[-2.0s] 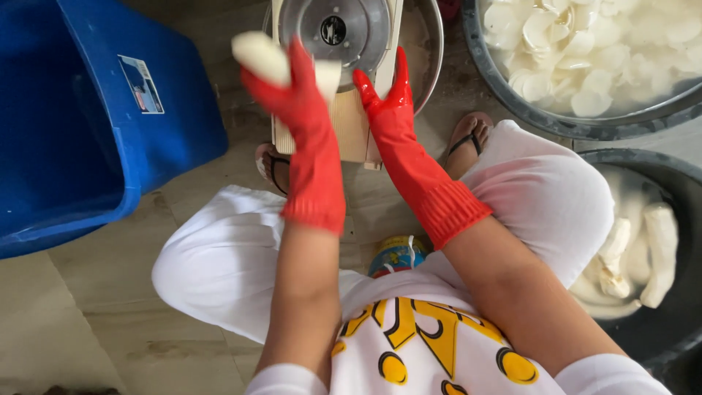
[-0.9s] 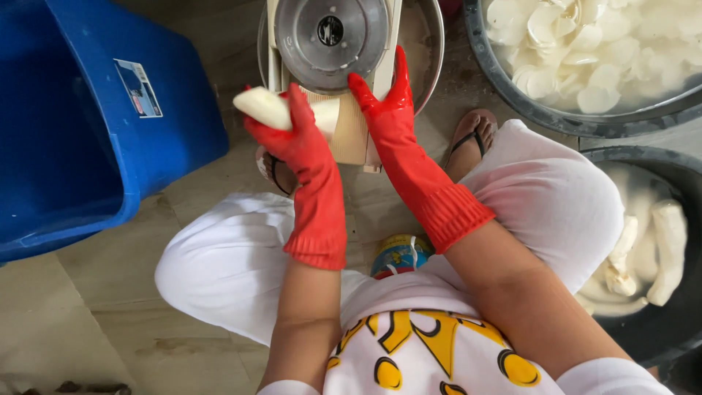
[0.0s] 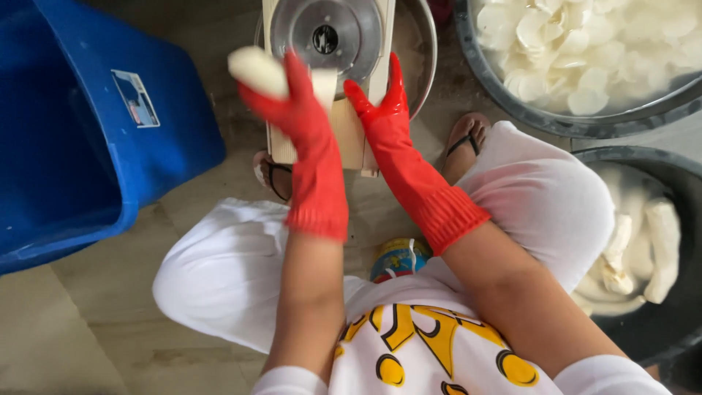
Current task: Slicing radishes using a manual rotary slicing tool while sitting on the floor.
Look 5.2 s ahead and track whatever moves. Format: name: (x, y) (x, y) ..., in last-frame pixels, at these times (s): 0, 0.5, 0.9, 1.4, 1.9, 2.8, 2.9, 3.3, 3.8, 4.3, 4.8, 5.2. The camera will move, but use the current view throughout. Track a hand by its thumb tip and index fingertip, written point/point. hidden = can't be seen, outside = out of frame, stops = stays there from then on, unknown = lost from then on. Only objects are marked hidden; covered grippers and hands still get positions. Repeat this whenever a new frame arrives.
peeled white radish: (281, 77) (285, 79) (293, 48) (291, 47) (287, 48) (316, 111) (314, 121) (334, 142) (325, 97) (325, 114) (326, 125) (325, 93)
left hand: (293, 59)/(254, 59) (297, 58)/(253, 55) (306, 25)/(251, 25) (303, 26)/(246, 26) (300, 24)/(243, 24) (328, 118)/(310, 87) (324, 134)/(309, 105) (353, 144)/(344, 142) (341, 95)/(332, 93) (342, 115)/(332, 108) (343, 129)/(334, 123) (342, 93)/(330, 86)
right hand: (347, 89)/(393, 54) (348, 87)/(392, 53) (349, 90)/(397, 57) (348, 88)/(394, 54) (348, 91)/(392, 55) (358, 80)/(392, 50) (359, 79)/(395, 52) (356, 83)/(393, 49) (353, 85)/(393, 50) stops

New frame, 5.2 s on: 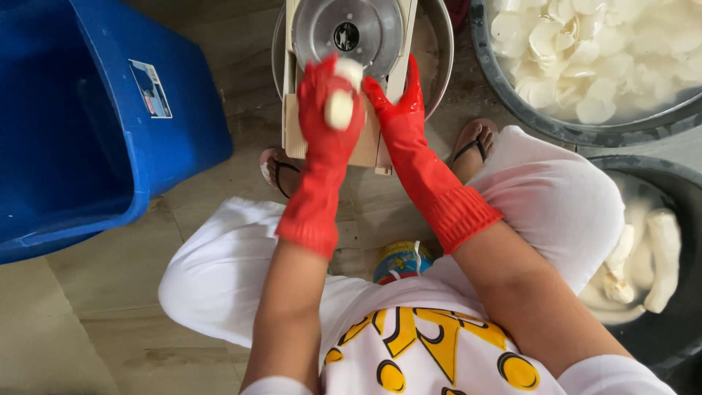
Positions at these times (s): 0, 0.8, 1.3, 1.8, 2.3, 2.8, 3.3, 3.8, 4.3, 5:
peeled white radish: (343, 93) (343, 77) (342, 67) (344, 71) (344, 83) (322, 65) (307, 77) (315, 42) (316, 48) (310, 106)
left hand: (360, 94)/(349, 86) (359, 78)/(351, 68) (359, 71)/(351, 63) (360, 75)/(352, 69) (360, 84)/(351, 76) (339, 54)/(327, 49) (315, 50)/(251, 39) (314, 15)/outside (312, 22)/(267, 6) (304, 83)/(263, 75)

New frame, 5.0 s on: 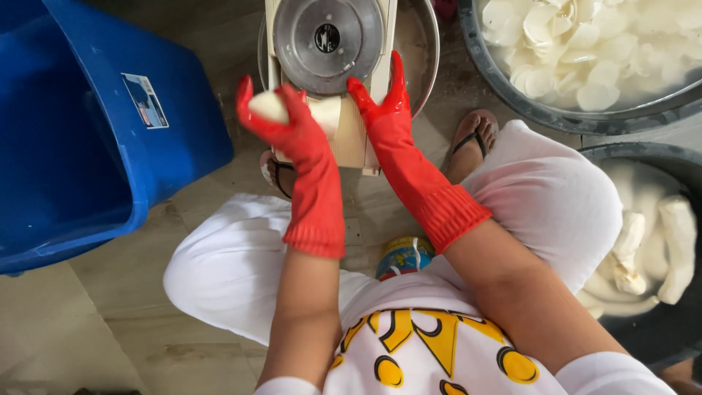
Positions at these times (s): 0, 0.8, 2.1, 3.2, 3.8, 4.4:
peeled white radish: (294, 112) (296, 77) (298, 57) (329, 79) (320, 86) (326, 52)
left hand: (286, 90)/(245, 85) (291, 53)/(247, 44) (289, 32)/(245, 24) (346, 79)/(338, 72) (338, 90)/(328, 82) (342, 53)/(333, 44)

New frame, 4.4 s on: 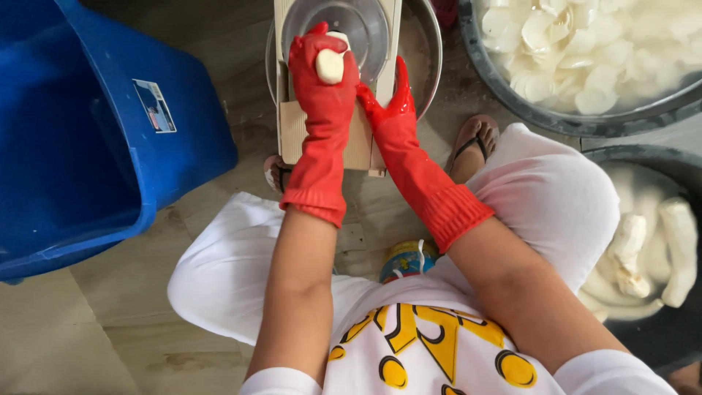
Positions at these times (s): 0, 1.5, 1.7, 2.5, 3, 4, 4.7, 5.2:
peeled white radish: (332, 59) (334, 73) (337, 138) (337, 94) (339, 108) (337, 131) (336, 78) (335, 71)
left hand: (348, 60)/(340, 52) (354, 75)/(344, 68) (354, 135)/(345, 132) (354, 92)/(343, 86) (355, 106)/(347, 98) (353, 130)/(345, 118) (353, 76)/(343, 69) (354, 66)/(343, 63)

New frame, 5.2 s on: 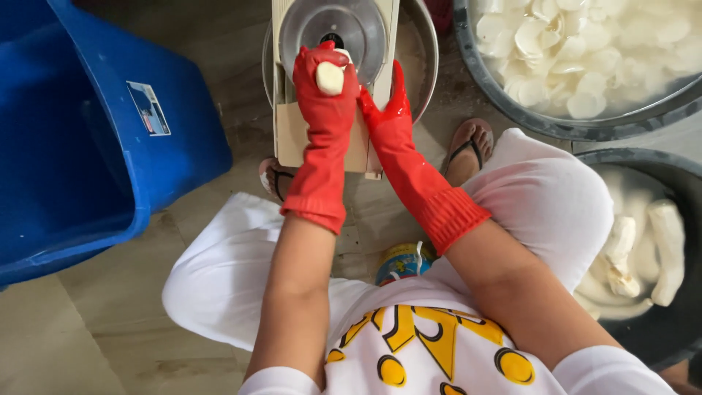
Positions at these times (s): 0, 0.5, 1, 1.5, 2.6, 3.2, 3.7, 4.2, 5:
peeled white radish: (332, 72) (329, 65) (303, 86) (311, 51) (307, 116) (311, 102) (314, 93) (313, 82) (306, 121)
left hand: (351, 68)/(340, 64) (350, 59)/(338, 56) (302, 58)/(249, 47) (306, 25)/(276, 6) (300, 100)/(274, 89) (305, 82)/(278, 73) (305, 73)/(282, 63) (308, 63)/(283, 53) (301, 104)/(277, 95)

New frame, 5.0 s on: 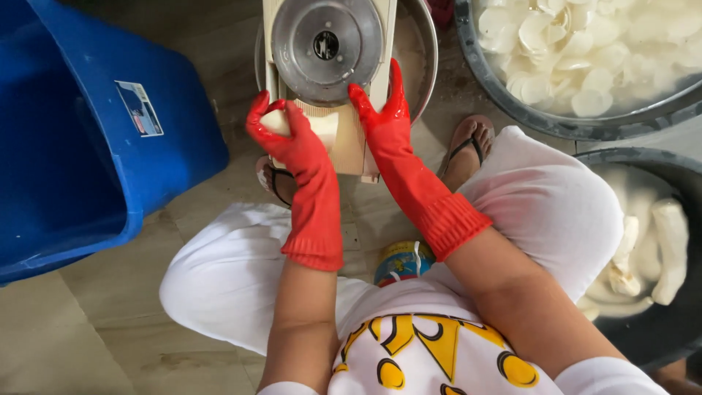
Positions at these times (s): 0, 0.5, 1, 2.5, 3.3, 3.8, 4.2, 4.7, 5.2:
peeled white radish: (298, 125) (298, 124) (295, 121) (323, 120) (323, 140) (322, 140) (320, 134) (318, 140) (320, 133)
left hand: (292, 107)/(267, 98) (291, 105)/(266, 96) (287, 103)/(263, 93) (340, 113)/(326, 97) (342, 135)/(331, 129) (341, 132)/(332, 128) (340, 126)/(306, 100) (338, 131)/(327, 128) (340, 127)/(329, 120)

